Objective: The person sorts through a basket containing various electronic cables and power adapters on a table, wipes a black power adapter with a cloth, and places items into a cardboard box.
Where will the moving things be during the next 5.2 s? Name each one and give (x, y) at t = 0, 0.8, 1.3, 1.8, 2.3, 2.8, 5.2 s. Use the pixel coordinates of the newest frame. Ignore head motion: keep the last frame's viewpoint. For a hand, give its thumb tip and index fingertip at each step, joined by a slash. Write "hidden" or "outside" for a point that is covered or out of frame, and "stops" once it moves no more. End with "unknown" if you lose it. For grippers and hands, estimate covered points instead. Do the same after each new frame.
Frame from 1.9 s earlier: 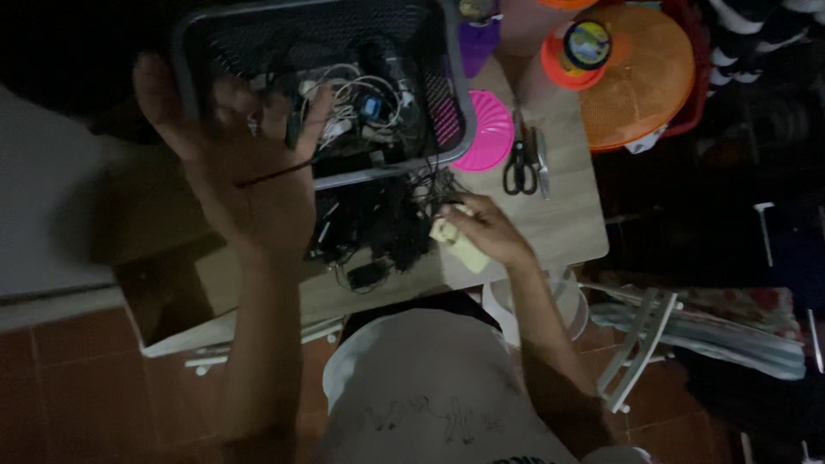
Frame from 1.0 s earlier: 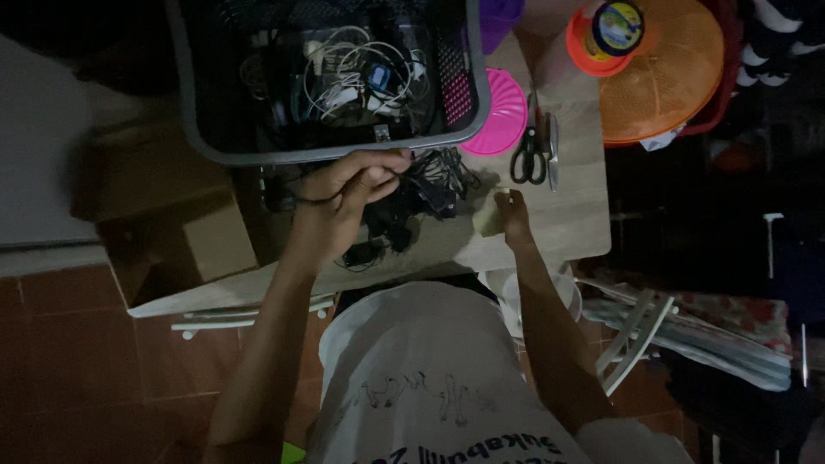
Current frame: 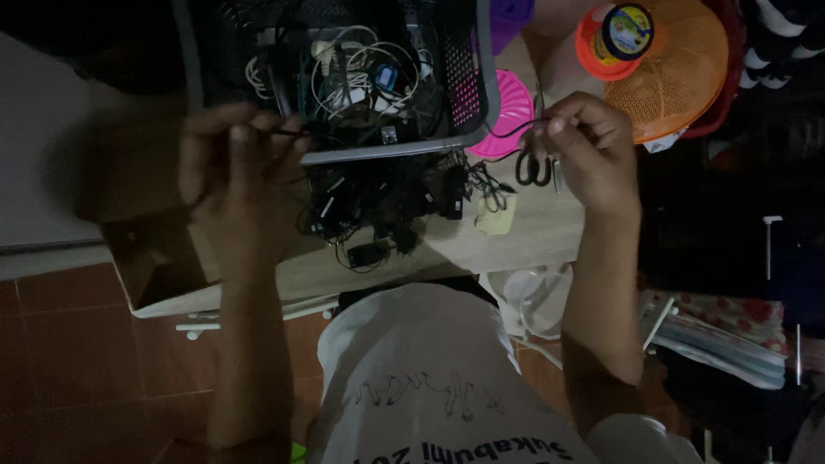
thick black cable: (400, 147) (433, 152) (323, 136) (201, 154) (141, 120) (135, 103) (619, 73)
left hand: (245, 127)/(252, 120) (468, 159)/(459, 133) (357, 109)/(386, 146) (249, 119)/(304, 171) outside/(135, 191) outside/(135, 167) (380, 124)/(424, 136)
right hand: (552, 125)/(551, 132) (474, 140)/(472, 140) (446, 187)/(443, 178) (430, 196)/(425, 166) (432, 183)/(445, 175) (461, 176)/(481, 157) unknown

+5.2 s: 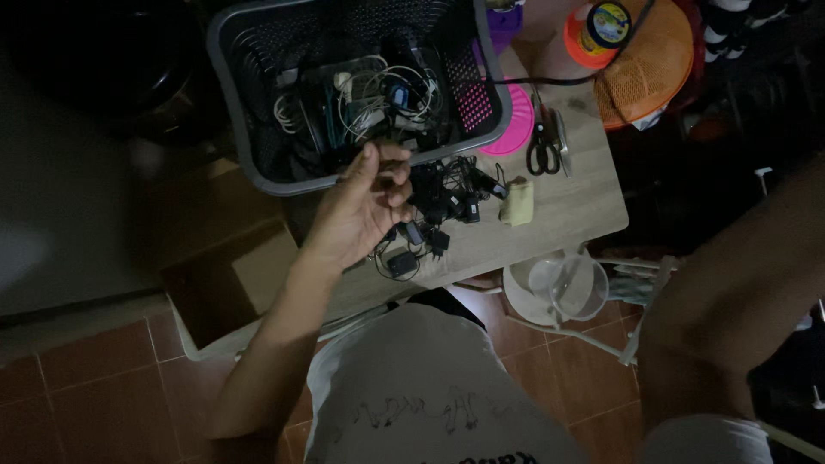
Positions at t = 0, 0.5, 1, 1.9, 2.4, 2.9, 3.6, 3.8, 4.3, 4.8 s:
yellow cloth: (517, 202) (517, 202) (517, 202) (517, 202) (517, 202) (517, 202) (517, 202) (517, 202) (517, 202) (558, 167)
thick black cable: (567, 81) (572, 93) (576, 104) hidden hidden hidden hidden hidden hidden hidden
black power adapter with thin cord: hidden hidden hidden hidden (448, 215) (455, 214) (441, 197) (436, 205) (436, 227) (435, 232)
left hand: (361, 151)/(403, 157) (416, 146)/(465, 163) (520, 109)/(519, 59) outside outside outside (438, 182)/(417, 164) (443, 202)/(405, 178) (452, 217)/(450, 211) (426, 203)/(432, 205)

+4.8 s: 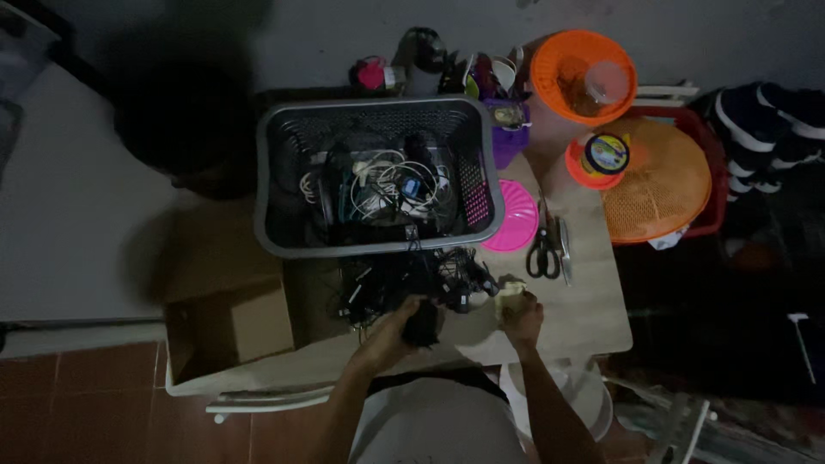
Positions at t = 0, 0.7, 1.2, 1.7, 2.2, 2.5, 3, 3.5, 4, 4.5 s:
yellow cloth: (511, 300) (519, 316) (477, 301) (458, 318) (433, 352) (401, 350) (396, 339) (383, 362) (417, 330) (412, 303)
black power adapter with thin cord: (421, 324) (460, 298) (452, 323) (445, 335) (412, 351) (400, 369) (378, 389) (383, 389) (392, 378) (355, 395)
left hand: (413, 296)/(423, 295) (473, 312)/(462, 269) (476, 344)/(462, 276) (454, 369)/(449, 299) (429, 369)/(414, 328) (411, 393)/(402, 343) (379, 393)/(377, 390) (391, 365)/(393, 373) (390, 384)/(385, 393) (345, 403)/(353, 401)
right hand: (501, 301)/(526, 281) (551, 309)/(522, 292) (488, 318)/(477, 294) (475, 306)/(455, 301) (471, 339)/(443, 321) (420, 347)/(409, 334) (443, 319)/(426, 301) (428, 357)/(406, 344) (452, 314)/(437, 310) (454, 279)/(435, 271)

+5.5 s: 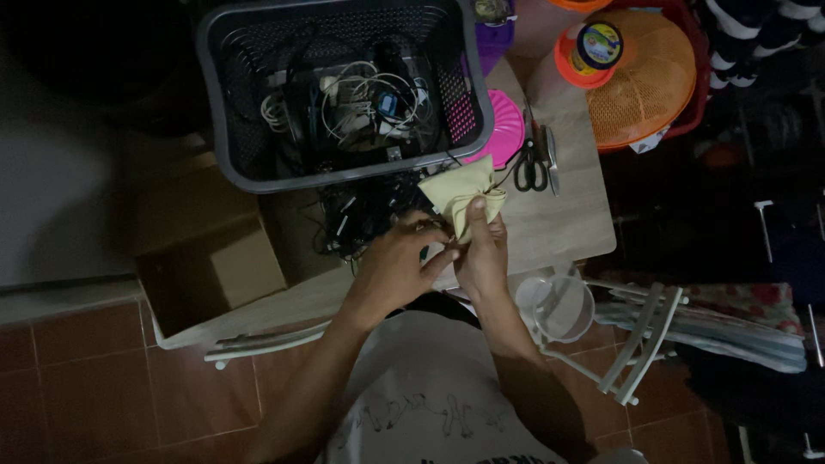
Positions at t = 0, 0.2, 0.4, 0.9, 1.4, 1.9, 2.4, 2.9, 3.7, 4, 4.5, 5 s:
yellow cloth: (462, 196) (461, 200) (470, 200) (513, 165) (478, 182) (463, 214) (505, 188) (450, 217) (451, 212) (453, 218) (468, 218) (521, 186)
black power adapter with thin cord: (433, 258) (431, 263) (421, 269) (384, 310) (424, 264) (435, 259) (415, 271) (434, 298) (422, 302) (425, 293) (429, 269) (378, 301)
left hand: (456, 257)/(448, 241) (443, 260)/(439, 258) (420, 274)/(420, 270) (369, 325)/(372, 329) (396, 238)/(387, 207) (436, 252)/(437, 260) (389, 269)/(393, 261) (447, 253)/(441, 255) (435, 234)/(441, 247) (437, 235)/(439, 246) (439, 266)/(426, 273) (388, 287)/(367, 307)
right hand: (481, 201)/(462, 200) (483, 201)/(462, 198) (495, 189)/(477, 183) (525, 150)/(511, 141) (502, 177)/(481, 164) (489, 203)/(467, 193) (523, 180)/(504, 169) (466, 217)/(449, 216) (473, 211)/(453, 206) (479, 218)/(452, 208) (487, 206)/(469, 194) (542, 175)/(526, 165)

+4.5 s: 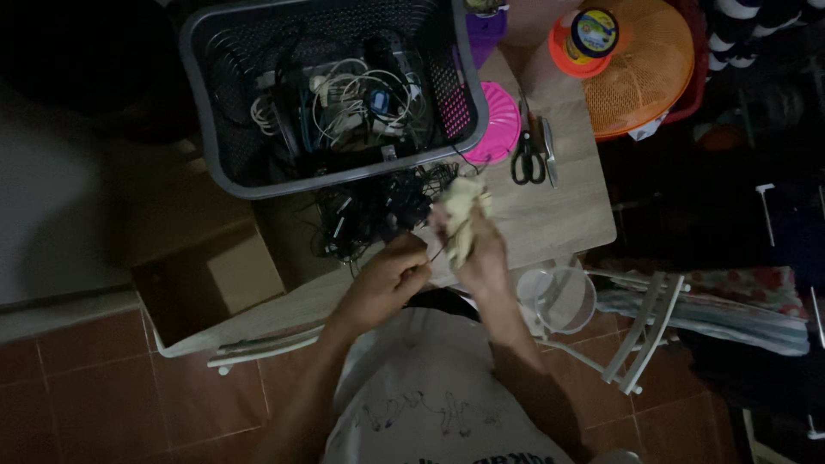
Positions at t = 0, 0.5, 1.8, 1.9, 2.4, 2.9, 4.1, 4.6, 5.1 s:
yellow cloth: (463, 217) (516, 184) (532, 193) (524, 195) (446, 219) (527, 194) (449, 220) (524, 193) (513, 198)
black power adapter with thin cord: (423, 271) (372, 303) (400, 300) (392, 299) (432, 258) (422, 294) (434, 259) (425, 298) (416, 299)
left hand: (432, 268)/(419, 275) (381, 290)/(360, 310) (402, 300)/(390, 313) (391, 296)/(389, 300) (441, 246)/(435, 232) (420, 297)/(416, 306) (440, 256)/(429, 268) (424, 305)/(416, 318) (419, 302)/(407, 317)
right hand: (482, 204)/(463, 192) (537, 172)/(521, 162) (549, 184)/(530, 170) (548, 182)/(530, 167) (470, 218)/(444, 210) (546, 188)/(530, 175) (473, 215)/(455, 207) (536, 193)/(523, 187) (541, 189)/(522, 183)

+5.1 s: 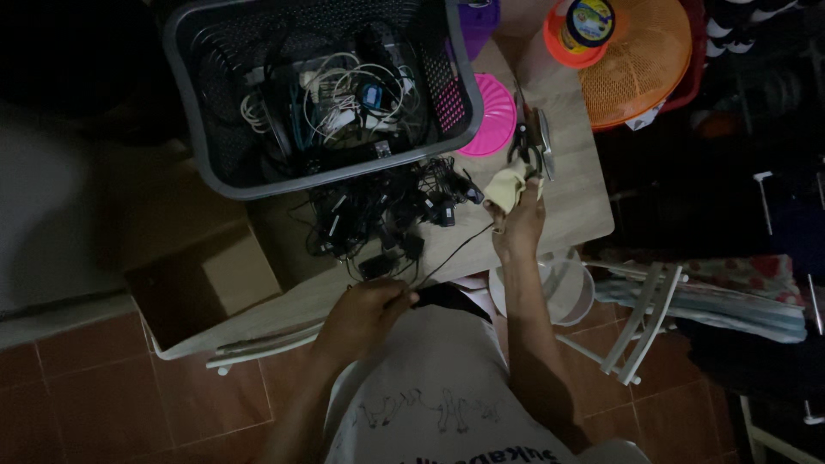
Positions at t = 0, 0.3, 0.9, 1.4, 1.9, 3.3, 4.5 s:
yellow cloth: (508, 189) (516, 190) (521, 196) (477, 210) (526, 211) (500, 229) (491, 215)
black power adapter with thin cord: (412, 293) (418, 295) (388, 280) (434, 251) (424, 257) (411, 272) (408, 268)
left hand: (415, 296)/(403, 311) (417, 301)/(407, 315) (393, 280)/(390, 282) (470, 244)/(458, 219) (453, 248)/(453, 242) (451, 258)/(453, 241) (432, 256)/(434, 249)
right hand: (536, 179)/(517, 173) (530, 185)/(516, 180) (538, 176)/(521, 172) (519, 210)/(488, 181) (571, 207)/(534, 178) (543, 228)/(504, 204) (521, 203)/(492, 193)

